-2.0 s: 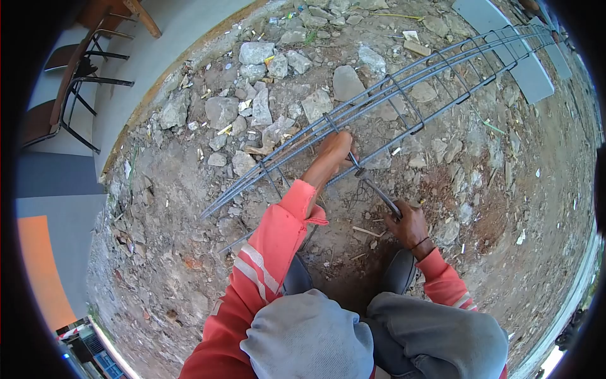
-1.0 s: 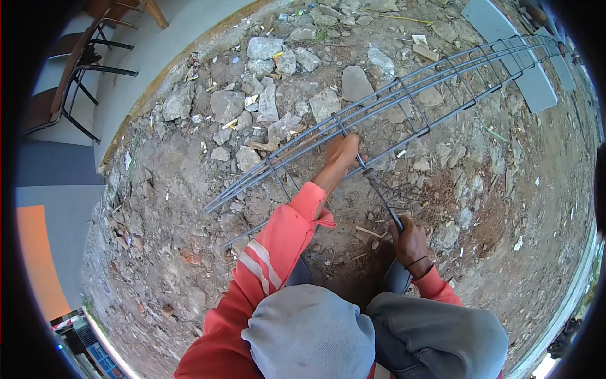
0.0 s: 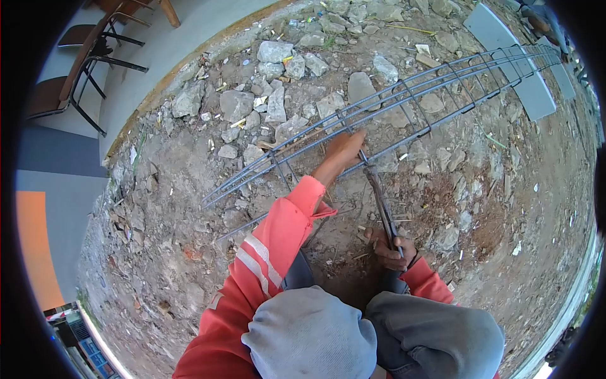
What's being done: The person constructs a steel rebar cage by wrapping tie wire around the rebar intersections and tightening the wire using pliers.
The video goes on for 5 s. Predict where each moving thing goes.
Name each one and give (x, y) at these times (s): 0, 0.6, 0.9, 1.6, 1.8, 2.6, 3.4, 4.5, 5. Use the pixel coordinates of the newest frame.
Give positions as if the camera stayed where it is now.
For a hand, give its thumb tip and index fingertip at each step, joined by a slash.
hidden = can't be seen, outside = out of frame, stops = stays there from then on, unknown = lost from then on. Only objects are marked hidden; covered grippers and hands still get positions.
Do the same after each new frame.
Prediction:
long steel pliers: (383, 207) (376, 238) (383, 237) (387, 212) stops
thin tie wire: (367, 166) (367, 206) (367, 202) (373, 170) (408, 161) (457, 110) (444, 131) (485, 134) (431, 119)
cigarette: hidden hidden (359, 231) (371, 154) hidden hidden hidden (473, 146) hidden
left hand: (360, 131)/(359, 145) (353, 215)/(366, 188) (364, 208)/(374, 215) (363, 153)/(370, 167) (383, 126)/(391, 138) (463, 112)/(451, 88) (449, 114)/(435, 118) (486, 130)/(484, 133) (416, 79)/(417, 83)
right hand: (396, 239)/(373, 238) (388, 279)/(356, 274) (385, 283)/(352, 266) (374, 244)/(409, 174) (430, 227)/(442, 149) (462, 94)/(449, 90) (453, 141)/(437, 133) (490, 126)/(489, 130) (443, 133)/(428, 123)

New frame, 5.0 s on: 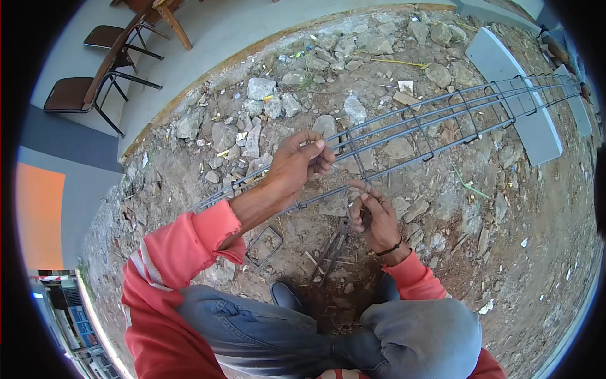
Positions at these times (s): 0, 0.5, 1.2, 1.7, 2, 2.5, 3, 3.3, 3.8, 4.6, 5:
thin tie wire: (345, 180) (392, 185) (405, 202) (404, 196) (394, 203) (411, 206) (406, 198) (401, 200) (373, 193) (369, 184) (371, 188)
left hand: (324, 142)/(327, 145) (391, 148)/(391, 150) (401, 188)/(401, 187) (390, 187)/(392, 185) (401, 189)/(402, 185) (403, 200)/(401, 196) (401, 179)/(403, 183) (397, 185)/(395, 189) (367, 172)/(361, 175) (368, 179)/(360, 178) (369, 182)/(362, 182)
right hand: (364, 193)/(352, 181) (393, 200)/(381, 185) (417, 201)/(410, 212) (418, 202)/(412, 208) (400, 209)/(396, 215) (425, 209)/(416, 218) (413, 199)/(405, 207) (409, 202)/(399, 207) (384, 213)/(378, 218) (373, 185)/(365, 190) (379, 194)/(380, 191)

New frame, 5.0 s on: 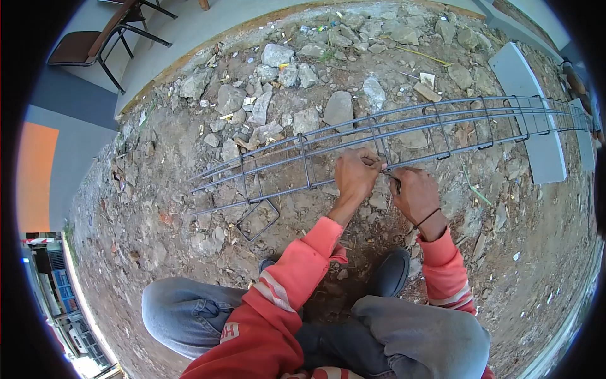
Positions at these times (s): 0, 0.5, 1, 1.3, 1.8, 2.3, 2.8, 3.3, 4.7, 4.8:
long steel pliers: (344, 218) (344, 218) (344, 218) (344, 218) (344, 218) (344, 218) (344, 218) (344, 218) (334, 247) (334, 241)
thin tie wire: (386, 171) (386, 163) (388, 167) (405, 165) (388, 170) (388, 173) (386, 176) (391, 178) (383, 177) (383, 177)
left hand: (384, 166)/(376, 164) (385, 170)/(378, 162) (387, 175)/(382, 167) (385, 170)/(379, 160) (384, 169)/(378, 163) (383, 172)/(381, 166) (384, 183)/(384, 172) (384, 162)/(373, 152) (392, 142)/(387, 144) (393, 143)/(387, 144)
right hand: (395, 179)/(396, 177) (389, 156)/(391, 151) (392, 175)/(396, 166) (421, 168)/(435, 150) (397, 185)/(394, 170) (396, 184)/(389, 176) (389, 178)/(393, 179) (395, 188)/(402, 180) (335, 222)/(345, 223) (328, 243)/(333, 235)

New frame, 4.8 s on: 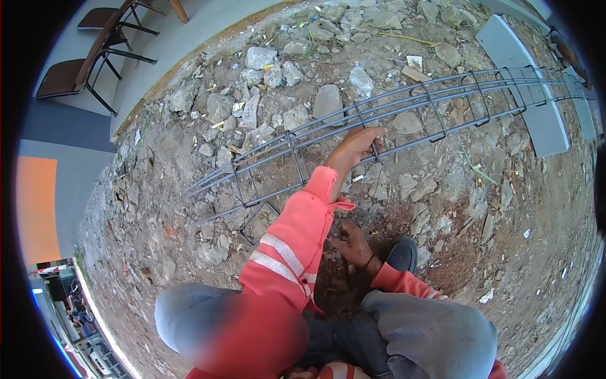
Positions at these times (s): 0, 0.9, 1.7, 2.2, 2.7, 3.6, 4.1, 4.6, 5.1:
long steel pliers: (337, 237) (409, 190) (393, 180) (390, 210) (389, 212) (382, 206) (401, 195) (397, 192) (403, 183)
left hand: (385, 130)/(379, 133) (385, 128)/(382, 132) (375, 134)/(377, 133) (376, 135)/(377, 134) (380, 137)/(382, 136) (377, 134)/(377, 135) stops
right hand: (331, 239)/(335, 231) (417, 201)/(412, 180) (404, 200)/(405, 182) (382, 205)/(381, 197) (382, 232)/(381, 226) (397, 241)/(391, 233) (423, 230)/(414, 212) (419, 221)/(417, 207) (414, 197)/(421, 196)

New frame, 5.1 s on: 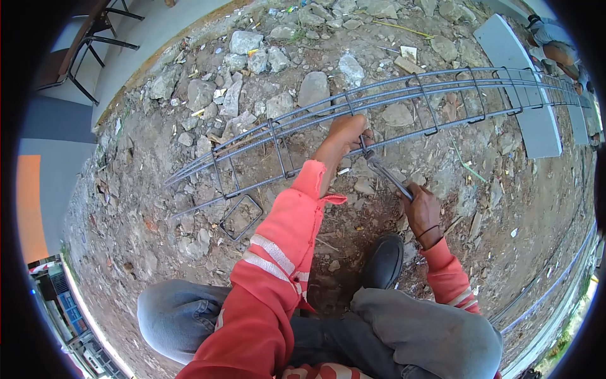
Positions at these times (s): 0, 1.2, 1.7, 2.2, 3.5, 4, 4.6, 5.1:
long steel pliers: (392, 179) (384, 197) (392, 191) (391, 188) (379, 199) (385, 209) (403, 193) (418, 200)
thin tie wire: (368, 153) (368, 156) (369, 157) (369, 157) (367, 154) (374, 164) (379, 149) (396, 127)
left hand: (361, 124)/(366, 122) (361, 128)/(365, 127) (363, 130)/(366, 131) (363, 131)/(366, 131) (367, 118)/(368, 126) (375, 155)/(347, 157) (359, 157)/(360, 145) (384, 70)/(397, 69)
right hand: (403, 194)/(410, 192) (375, 230)/(381, 233) (410, 226)/(410, 208) (395, 214)/(407, 215) (389, 238)/(366, 238) (404, 240)/(373, 235) (406, 230)/(401, 216) (386, 164)/(393, 153)

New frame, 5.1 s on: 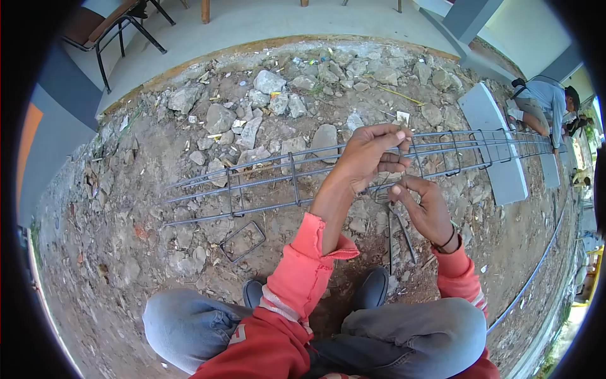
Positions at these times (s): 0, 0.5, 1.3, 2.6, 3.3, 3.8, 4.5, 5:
thin tie wire: (403, 173) (430, 142) (459, 205) (457, 182) (463, 208) (462, 202) (469, 212) (438, 201)
cigarette: (393, 152) (411, 108) hidden hidden hidden hidden hidden hidden
left hand: (403, 136)/(409, 136) (398, 86)/(415, 88) (449, 170)/(454, 171) (453, 193)/(451, 192) (460, 192)/(458, 194) (441, 198)/(440, 196) (458, 211)/(454, 201) (435, 190)/(434, 187)
right hand: (394, 198)/(397, 192) (414, 169)/(442, 159) (471, 208)/(473, 236) (462, 164)/(464, 163) (448, 239)/(461, 218) (485, 207)/(478, 204) (485, 220)/(477, 224) (454, 216)/(442, 211)

